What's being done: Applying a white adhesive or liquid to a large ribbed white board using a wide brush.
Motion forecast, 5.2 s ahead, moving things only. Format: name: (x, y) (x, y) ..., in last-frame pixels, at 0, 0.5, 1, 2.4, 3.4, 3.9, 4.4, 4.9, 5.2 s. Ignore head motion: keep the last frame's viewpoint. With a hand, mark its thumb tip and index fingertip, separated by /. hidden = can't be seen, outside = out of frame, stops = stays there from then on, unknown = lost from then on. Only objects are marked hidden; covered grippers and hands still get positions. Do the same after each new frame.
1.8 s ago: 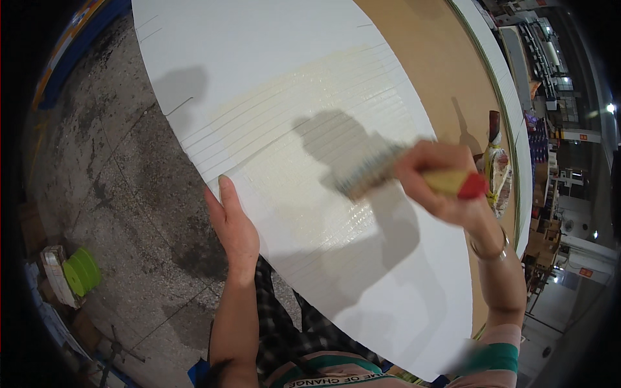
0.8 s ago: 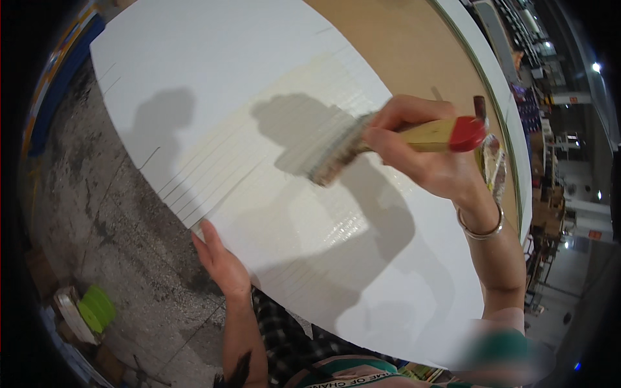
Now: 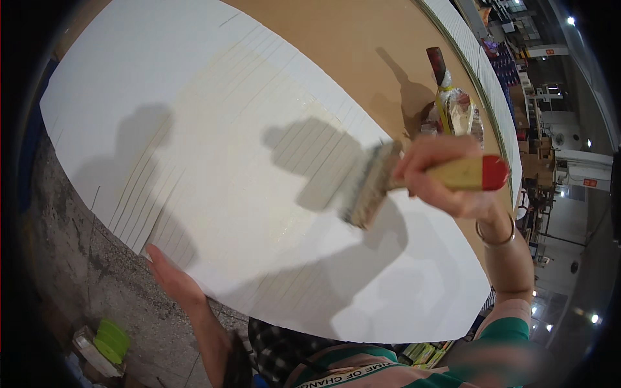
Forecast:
wide brush with red-tipped wooden handle: (412, 178) (406, 154) (396, 149) (383, 144) (411, 235) (362, 271) (257, 234) (299, 301) (309, 308)
left hand: (144, 256)/(155, 232) (144, 251)/(147, 238) (148, 242)/(151, 235) (200, 285)/(205, 263) (204, 271)/(214, 253) (210, 272)/(219, 249) (219, 264)/(228, 240) (226, 272)/(242, 246) (223, 270)/(240, 245)
right hand: (409, 181)/(410, 183) (399, 154)/(399, 159) (397, 152)/(401, 157) (394, 142)/(390, 144) (403, 234)/(417, 239) (349, 270)/(372, 266) (237, 230)/(275, 223) (282, 298)/(295, 291) (301, 308)/(309, 307)

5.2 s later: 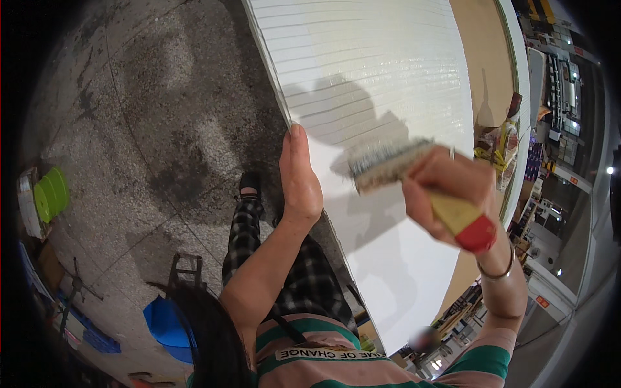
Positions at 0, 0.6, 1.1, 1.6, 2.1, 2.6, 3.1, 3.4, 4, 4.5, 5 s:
wide brush with red-tipped wooden handle: (419, 186) (425, 206) (419, 244) (444, 257) (445, 207) (425, 251) (435, 274) (426, 284) (442, 244) (452, 254) (449, 220)
left hand: (288, 127)/(315, 120) (309, 166)/(327, 148) (310, 169)/(317, 154) (308, 170)/(317, 147) (310, 192)/(327, 168) (316, 193)/(326, 165) (313, 195)/(321, 167) (312, 195)/(323, 169) (296, 201)/(307, 175) (289, 206)/(300, 181) (284, 208)/(299, 184)
right hand: (407, 185)/(420, 185) (417, 207)/(427, 208) (416, 246)/(419, 247) (444, 263)/(443, 254) (442, 213)/(441, 200) (423, 251)/(426, 248) (431, 272)/(430, 271) (423, 287)/(423, 287) (440, 248)/(442, 248) (446, 255)/(453, 259) (441, 216)/(449, 216)

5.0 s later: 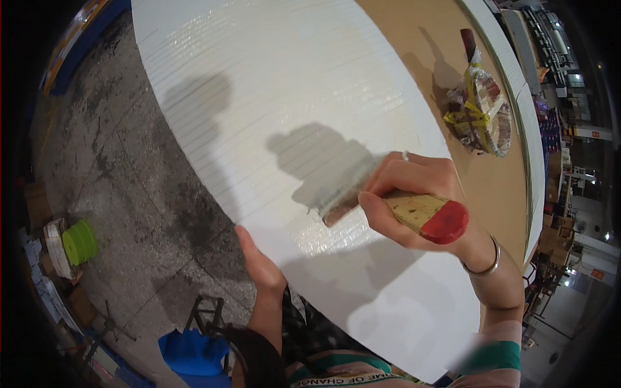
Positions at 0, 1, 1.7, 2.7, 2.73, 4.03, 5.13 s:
wide brush with red-tipped wooden handle: (378, 199) (455, 220) (470, 166) (460, 172) (459, 184) (471, 255) (515, 125)
left hand: (234, 227)/(257, 206) (222, 231)/(241, 210) (226, 234)/(240, 211) (224, 228)/(232, 211) (217, 234)/(231, 212) (220, 223)/(225, 210) (217, 229)/(217, 215)
right hand: (361, 194)/(377, 192) (453, 222)/(452, 215) (469, 157)/(462, 162) (459, 169)/(457, 177) (461, 179)/(458, 186) (474, 247)/(472, 253) (528, 119)/(522, 123)

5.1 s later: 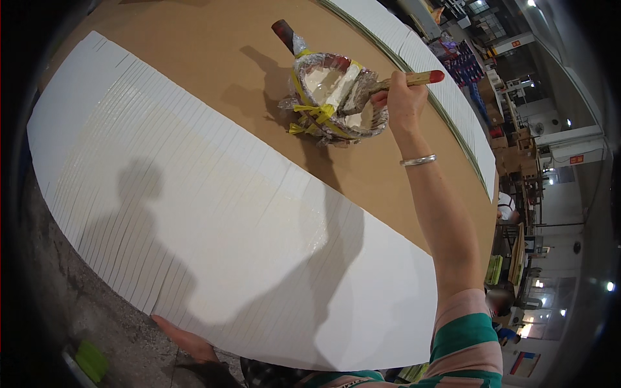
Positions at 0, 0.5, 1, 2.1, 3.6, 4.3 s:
wide brush with red-tipped wooden handle: (383, 86) (386, 87) (415, 208) (371, 303) (256, 230) (179, 156)
left hand: (153, 321)/(157, 306) (157, 319)/(159, 303) (152, 303)/(158, 282) (183, 321)/(189, 293) (203, 319)/(211, 293) (208, 320)/(214, 293)
right hand: (396, 71)/(392, 79) (408, 72)/(403, 77) (463, 189)/(430, 187) (367, 300)/(370, 298) (246, 229)/(269, 236) (179, 154)/(191, 158)

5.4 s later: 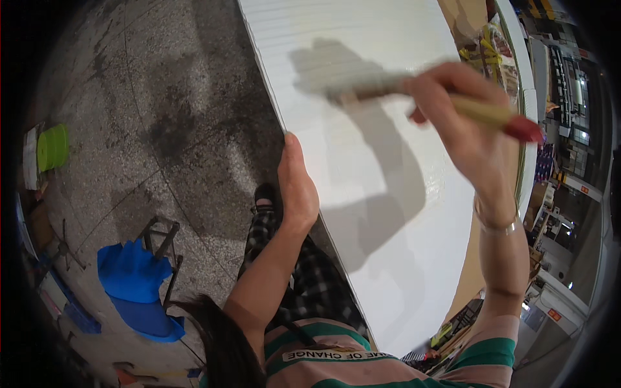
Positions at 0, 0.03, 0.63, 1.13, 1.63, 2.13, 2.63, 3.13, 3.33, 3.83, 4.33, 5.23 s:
wide brush with red-tipped wooden handle: (422, 91) (418, 83) (422, 183) (391, 173) (431, 210) (418, 148) (418, 234) (436, 207) (415, 259) (414, 263) (435, 238) (437, 185)
left hand: (269, 137)/(303, 131) (270, 140)/(307, 134) (278, 137)/(294, 124) (278, 136)/(299, 122) (282, 139)/(299, 122) (285, 141)/(305, 129) (281, 142)/(300, 126) (282, 136)/(301, 120) (275, 137)/(291, 119) (278, 139)/(291, 120) (272, 158)/(287, 141) (282, 175)/(295, 160)
right hand: (411, 96)/(420, 109) (407, 73)/(416, 88) (408, 178)/(419, 182) (386, 169)/(398, 174) (431, 215)/(425, 192) (417, 150)/(412, 145) (412, 235)/(414, 232) (430, 209)/(427, 204) (414, 254)/(413, 256) (410, 268)/(414, 271) (431, 232)/(435, 233) (430, 174)/(436, 178)

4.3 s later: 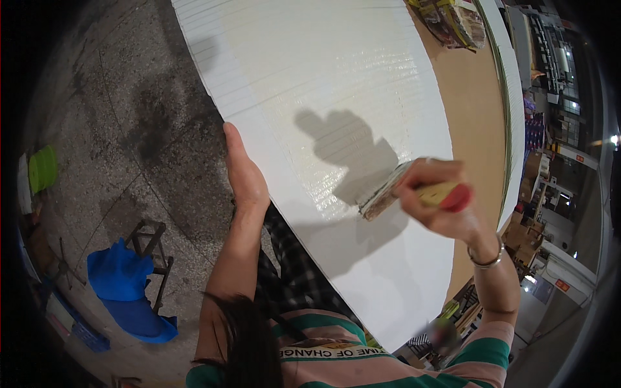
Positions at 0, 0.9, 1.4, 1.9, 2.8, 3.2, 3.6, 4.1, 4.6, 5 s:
wide brush with red-tipped wooden handle: (408, 192) (398, 127) (430, 87) (447, 115) (469, 111) (476, 136) (487, 188) (463, 162) (467, 174) (455, 215)
left hand: (223, 127)/(245, 114) (238, 145)/(257, 133) (226, 143)/(247, 129) (204, 150)/(223, 136) (202, 151)/(218, 138) (208, 140)/(213, 134) (207, 140)/(212, 131) (218, 192)/(223, 175) (227, 191)/(232, 174) (224, 190)/(230, 178)
right hand: (400, 184)/(407, 187) (386, 115)/(396, 120) (434, 86)/(430, 96) (447, 109)/(445, 118) (467, 104)/(461, 113) (477, 127)/(470, 140) (491, 195)/(484, 188) (463, 153)/(456, 161) (467, 160)/(463, 172) (455, 203)/(456, 218)

